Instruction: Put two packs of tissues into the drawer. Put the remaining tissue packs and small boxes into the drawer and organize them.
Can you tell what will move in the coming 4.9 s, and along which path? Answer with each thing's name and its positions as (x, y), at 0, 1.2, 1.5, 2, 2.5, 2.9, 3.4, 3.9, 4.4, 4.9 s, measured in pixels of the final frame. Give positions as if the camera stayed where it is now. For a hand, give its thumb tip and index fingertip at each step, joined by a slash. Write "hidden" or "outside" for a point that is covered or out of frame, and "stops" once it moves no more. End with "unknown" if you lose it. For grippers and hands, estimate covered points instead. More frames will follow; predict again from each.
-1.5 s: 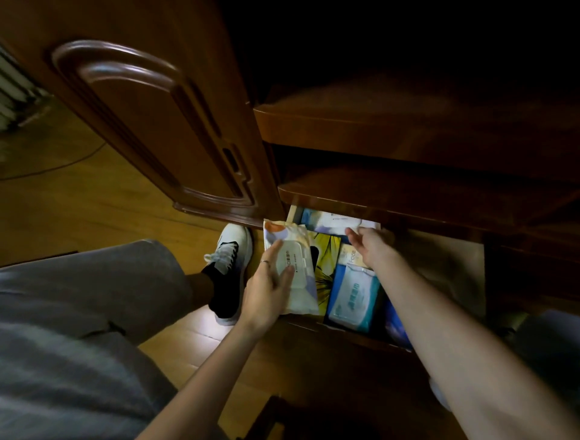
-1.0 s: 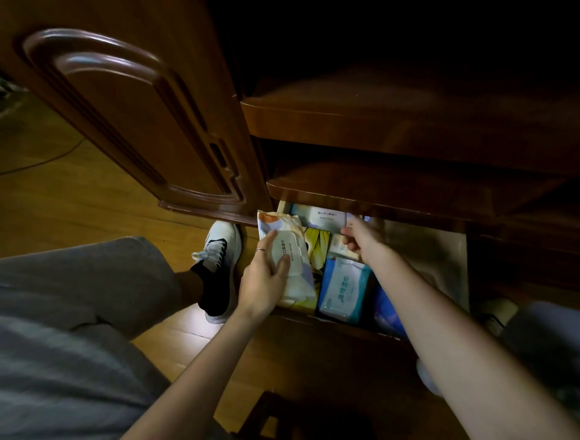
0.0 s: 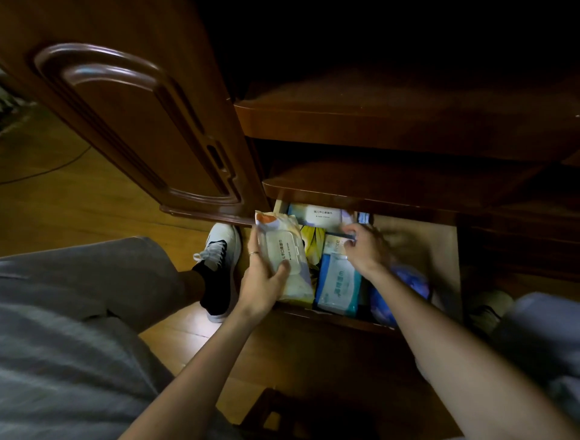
white and orange wet wipes pack: (285, 257) (313, 213) (321, 215) stops
teal and white wet wipes pack: (340, 285) (340, 285) (340, 285) (340, 286) (317, 236) (321, 218) (309, 213) (317, 213) stops
left hand: (288, 262)/(259, 227) (268, 249)/(268, 245) (281, 264)/(274, 247) (287, 276)/(281, 260) (294, 238)/(290, 239) (277, 252)/(269, 232) (278, 263)/(266, 229) (282, 262)/(265, 229) (324, 197)/(320, 166) outside
right hand: (348, 240)/(343, 229) (323, 221)/(322, 220) (333, 219)/(332, 223) (344, 286)/(367, 265) (334, 246)/(333, 246) (331, 229)/(329, 232) (316, 215)/(327, 225) (371, 222)/(366, 228) (410, 197)/(405, 191) outside

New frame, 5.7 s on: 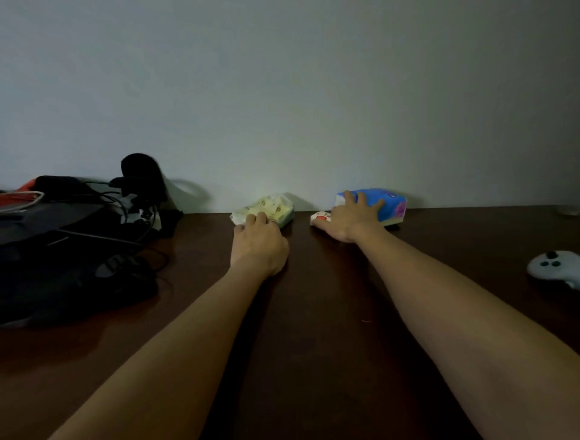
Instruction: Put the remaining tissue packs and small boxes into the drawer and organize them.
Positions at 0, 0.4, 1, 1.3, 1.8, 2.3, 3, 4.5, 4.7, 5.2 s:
pale yellow soft tissue pack: (264, 210) (262, 236) (193, 259) (191, 257) (223, 309) (156, 416) hidden outside outside outside
blue tissue pack with pink flower: (376, 206) (345, 206) (290, 246) (285, 255) (364, 342) outside hidden outside outside outside
small white and red tissue packet: (320, 219) (310, 263) (283, 219) (294, 254) (401, 241) (347, 372) outside outside stops
left hand: (279, 232)/(270, 224) (260, 265)/(259, 249) (202, 281)/(196, 268) (211, 280)/(194, 281) (242, 340)/(242, 277) outside/(234, 338) unknown
right hand: (315, 221)/(336, 216) (298, 270)/(324, 262) (266, 211)/(296, 215) (276, 257)/(309, 242) (391, 242)/(410, 240) (325, 402)/(366, 356) unknown

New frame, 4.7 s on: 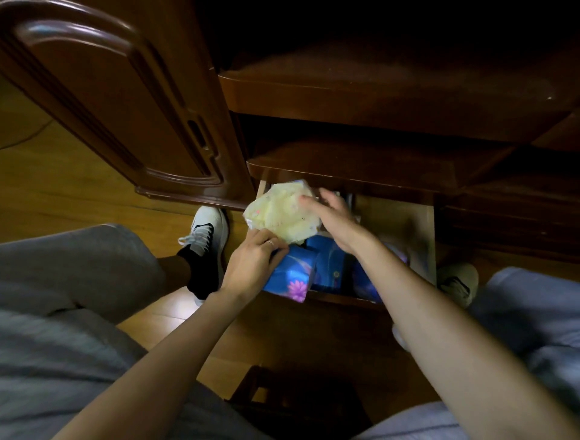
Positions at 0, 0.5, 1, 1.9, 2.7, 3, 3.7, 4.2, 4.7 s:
crumpled blue-purple tissue pack: (372, 275) (372, 275) (363, 272) (483, 240) (467, 217) (393, 224) (403, 207) (405, 208) (374, 237)
pale yellow soft tissue pack: (284, 212) (396, 269) (382, 275) (480, 271) (466, 253) (404, 259) (408, 249) (402, 233) (381, 223)
blue tissue pack with pink flower: (289, 272) (286, 269) (279, 268) (385, 276) (364, 278) stops
left hand: (284, 250)/(284, 247) (287, 261)/(303, 242) (301, 292)/(290, 238) (410, 273)/(390, 250) (397, 258)/(389, 231) (406, 270)/(395, 241) (400, 217)/(395, 227) (368, 229)/(359, 222) (338, 255)/(335, 238)
right hand: (300, 196)/(303, 193) (391, 234)/(381, 234) (378, 277)/(382, 252) (479, 263)/(496, 236) (464, 246)/(477, 214) (402, 257)/(391, 220) (409, 236)/(415, 230) (409, 230)/(423, 222) (392, 209)/(399, 212)

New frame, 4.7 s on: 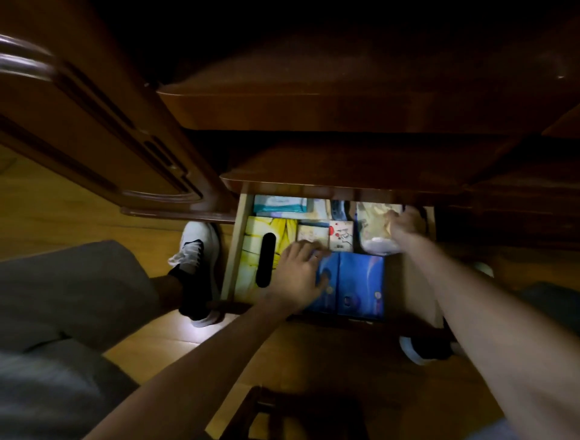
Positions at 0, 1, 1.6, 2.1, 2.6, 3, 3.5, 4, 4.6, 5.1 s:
wooden drawer: (333, 261) (333, 261) (333, 261) (333, 261) (333, 261) (333, 261) (328, 263) (328, 244) (329, 231) (330, 232)
crumpled blue-purple tissue pack: (372, 243) (355, 212) (355, 212) (355, 212) (355, 212) (355, 212) (355, 212) hidden hidden hidden
small white and red tissue packet: (341, 236) (341, 236) (341, 236) (337, 234) (333, 236) (323, 296) stops
left hand: (329, 271)/(325, 251) (318, 291)/(316, 271) (309, 246)/(314, 229) (318, 239)/(314, 227) (315, 242)/(307, 244) (306, 292)/(297, 264) (268, 322)/(272, 303) (271, 301)/(273, 280) (275, 286)/(274, 266) (267, 297)/(245, 274)
right hand: (388, 211)/(398, 213) (373, 237)/(371, 248) (361, 232)/(382, 218) (337, 235)/(340, 227) (334, 240)/(339, 228) (339, 260)/(345, 253) (379, 341)/(373, 321) (376, 320)/(373, 298) (372, 301)/(370, 282) (401, 306)/(399, 296)

